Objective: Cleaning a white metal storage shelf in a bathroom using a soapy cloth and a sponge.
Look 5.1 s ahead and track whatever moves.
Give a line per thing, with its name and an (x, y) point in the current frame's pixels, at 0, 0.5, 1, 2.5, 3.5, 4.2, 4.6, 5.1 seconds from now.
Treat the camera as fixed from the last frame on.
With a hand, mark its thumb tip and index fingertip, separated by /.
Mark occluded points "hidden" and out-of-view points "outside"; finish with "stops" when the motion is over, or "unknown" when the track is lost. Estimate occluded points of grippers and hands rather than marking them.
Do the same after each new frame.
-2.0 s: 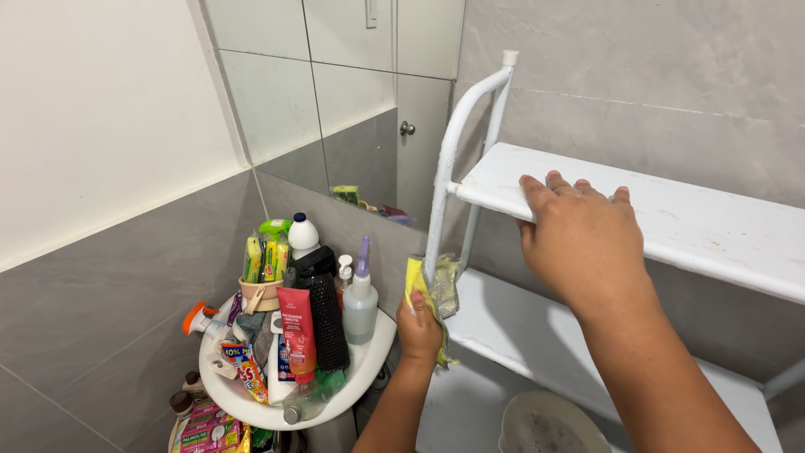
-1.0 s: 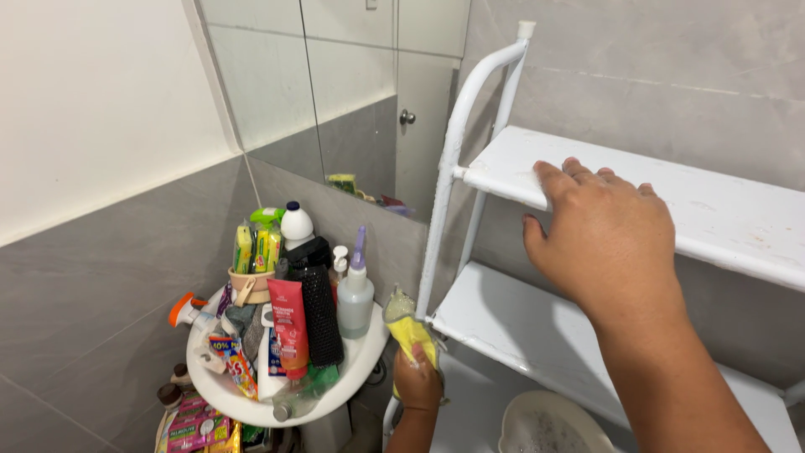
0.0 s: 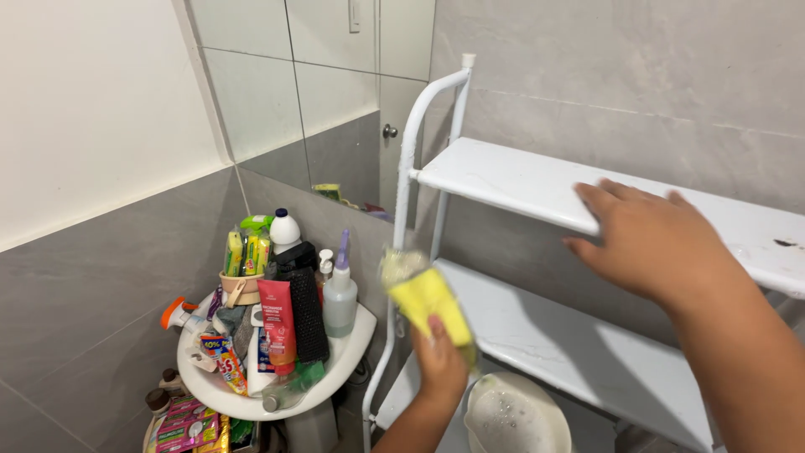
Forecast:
yellow and silver cleaning cloth: (428, 302) (437, 145) (449, 236) (430, 125) (478, 97) (417, 118) (471, 119) (460, 158)
left hand: (433, 316)/(436, 301) (479, 163)/(468, 153) (436, 186)/(441, 187) (439, 134)/(432, 104) (469, 95)/(460, 95) (464, 95)/(456, 89) (465, 98)/(451, 107) (454, 117)/(443, 130)
right hand: (572, 243)/(585, 188) (581, 247)/(594, 190) (591, 243)/(604, 185) (606, 263)/(618, 201) (603, 273)/(617, 209) (604, 276)/(616, 209) (538, 231)/(593, 199) (500, 193)/(509, 172)

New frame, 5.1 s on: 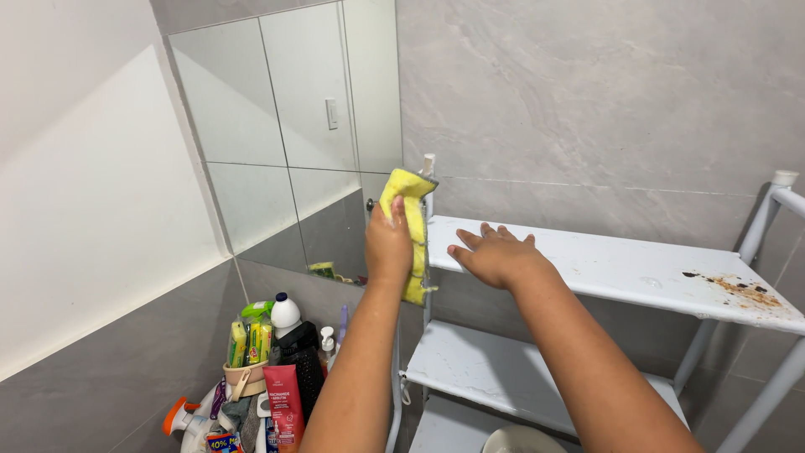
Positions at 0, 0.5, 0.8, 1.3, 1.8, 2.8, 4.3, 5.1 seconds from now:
yellow and silver cleaning cloth: (413, 226) (385, 257) (360, 249) (450, 238) (666, 266) outside outside outside
left hand: (399, 197)/(396, 206) (383, 260)/(374, 252) (356, 259)/(368, 252) (498, 224)/(479, 208) (752, 286)/(748, 260) outside outside outside
right hand: (450, 249)/(458, 229) (479, 259)/(462, 237) (765, 324)/outside (747, 359)/(730, 373) (745, 368)/(723, 381) (736, 370)/(714, 387) (742, 375)/(720, 394) (773, 399)/(726, 362)

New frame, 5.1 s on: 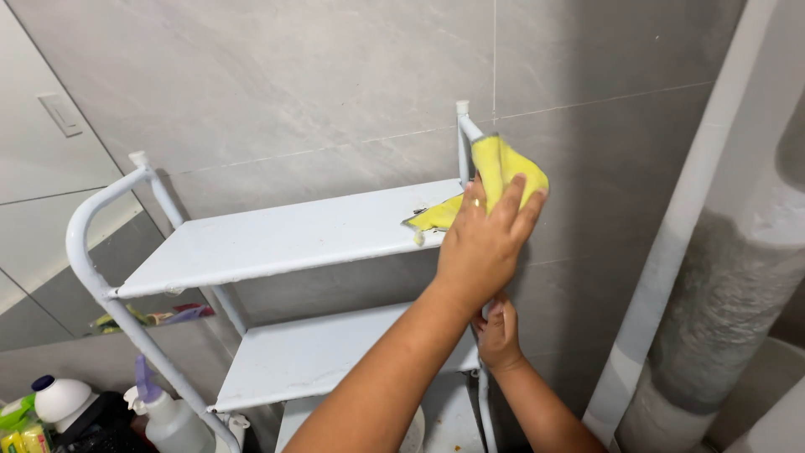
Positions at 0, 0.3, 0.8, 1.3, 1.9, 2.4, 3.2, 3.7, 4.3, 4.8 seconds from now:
yellow and silver cleaning cloth: (498, 176) (486, 237) (504, 277) (514, 295) (520, 261) (473, 329) (418, 323) (478, 450) (517, 424) (500, 437)
left hand: (517, 224)/(535, 191) (518, 278)/(534, 239) (513, 259)/(480, 258) (516, 288)/(500, 284) (533, 242)/(500, 240) (441, 301)/(445, 296) (462, 348)/(472, 328) (448, 411)/(452, 403) (475, 362)/(482, 357) (461, 404)/(474, 396)
right hand: (502, 305)/(481, 282) (526, 301)/(492, 283) (515, 295)/(502, 277) (494, 331)/(488, 315) (490, 358)/(482, 338) (488, 360)/(480, 341) (478, 355)/(476, 345) (494, 317)/(481, 319) (488, 310)/(479, 330) (530, 342)/(511, 328)

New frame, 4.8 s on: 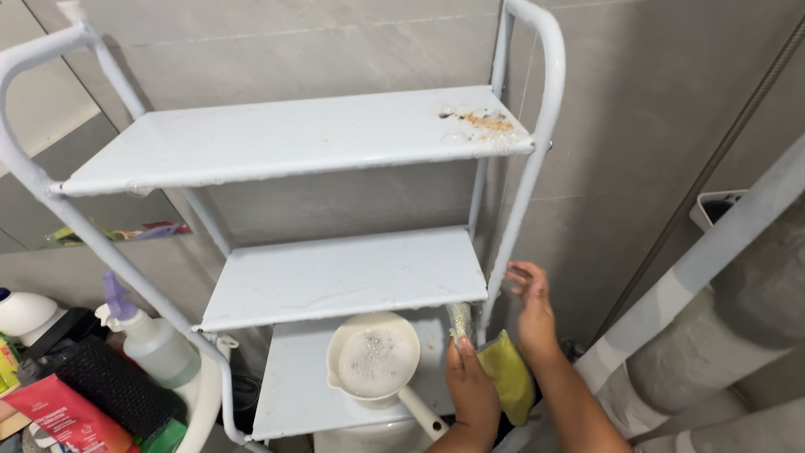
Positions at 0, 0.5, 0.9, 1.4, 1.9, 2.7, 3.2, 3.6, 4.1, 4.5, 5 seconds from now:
yellow and silver cleaning cloth: (501, 370) (445, 350) (473, 338) (501, 338) (507, 368) outside (358, 359) (380, 373) (378, 382) (355, 255) (292, 368)
cream plastic water dipper: (374, 357) (374, 357) (374, 357) (374, 357) (374, 357) (374, 361) (365, 365) (362, 368) (369, 385) (371, 303) (380, 232)
left hand: (463, 340)/(475, 332) (469, 332)/(460, 311) (490, 330)/(477, 304) (498, 329)/(485, 324) (501, 354)/(484, 347) outside/(372, 452) (345, 358)/(350, 341) (371, 389)/(392, 366) (381, 384)/(370, 378) (374, 275)/(356, 255) (262, 328)/(284, 327)
right hand: (538, 279)/(516, 266) (475, 381)/(470, 368) (484, 379)/(475, 362) (489, 390)/(480, 378) (499, 395)/(490, 387) (409, 384)/(404, 403) (380, 422)/(379, 421) (378, 429)/(377, 428) outside (407, 360)/(401, 363) (419, 262)/(389, 282)

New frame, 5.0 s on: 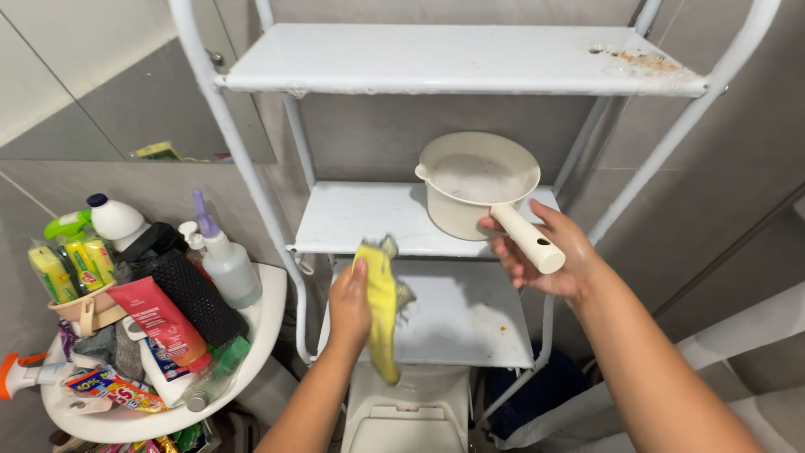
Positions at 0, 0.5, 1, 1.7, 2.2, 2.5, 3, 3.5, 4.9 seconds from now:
yellow and silver cleaning cloth: (381, 302) (459, 338) (390, 293) (464, 329) (462, 282) (454, 312) (446, 314) (480, 312) (431, 286)
left hand: (358, 261)/(374, 264) (483, 361)/(491, 346) (432, 299)/(414, 269) (477, 359)/(478, 331) (495, 304)/(489, 284) (472, 326)/(473, 306) (467, 297)/(450, 283) (450, 272)/(452, 269) (470, 283)/(470, 284)
right hand: (523, 213)/(489, 231) (536, 309)/(534, 309) (546, 310)/(532, 328) (551, 315)/(538, 331) (556, 313)/(544, 331) (555, 312)/(543, 330) (554, 309)/(543, 327) (552, 312)/(537, 323) (553, 316)/(543, 335)

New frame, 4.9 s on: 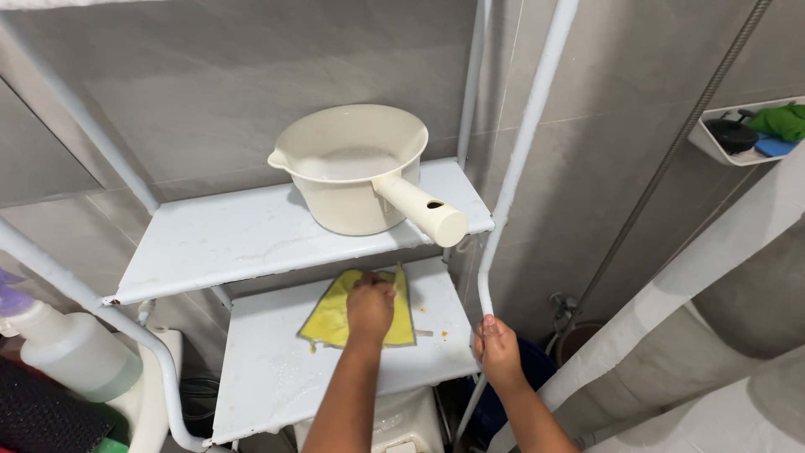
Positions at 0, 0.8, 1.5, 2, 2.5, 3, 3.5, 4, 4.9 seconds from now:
yellow and silver cleaning cloth: (356, 311) (367, 312) (364, 316) (379, 309) (371, 318) (401, 330) (392, 339) (279, 323) (289, 356)
left hand: (399, 297)/(400, 298) (410, 299)/(408, 296) (406, 300)/(407, 300) (418, 296)/(419, 294) (420, 314)/(420, 315) (450, 332)/(449, 334) (439, 359)/(438, 335) (312, 320)/(271, 295) (333, 351)/(319, 320)

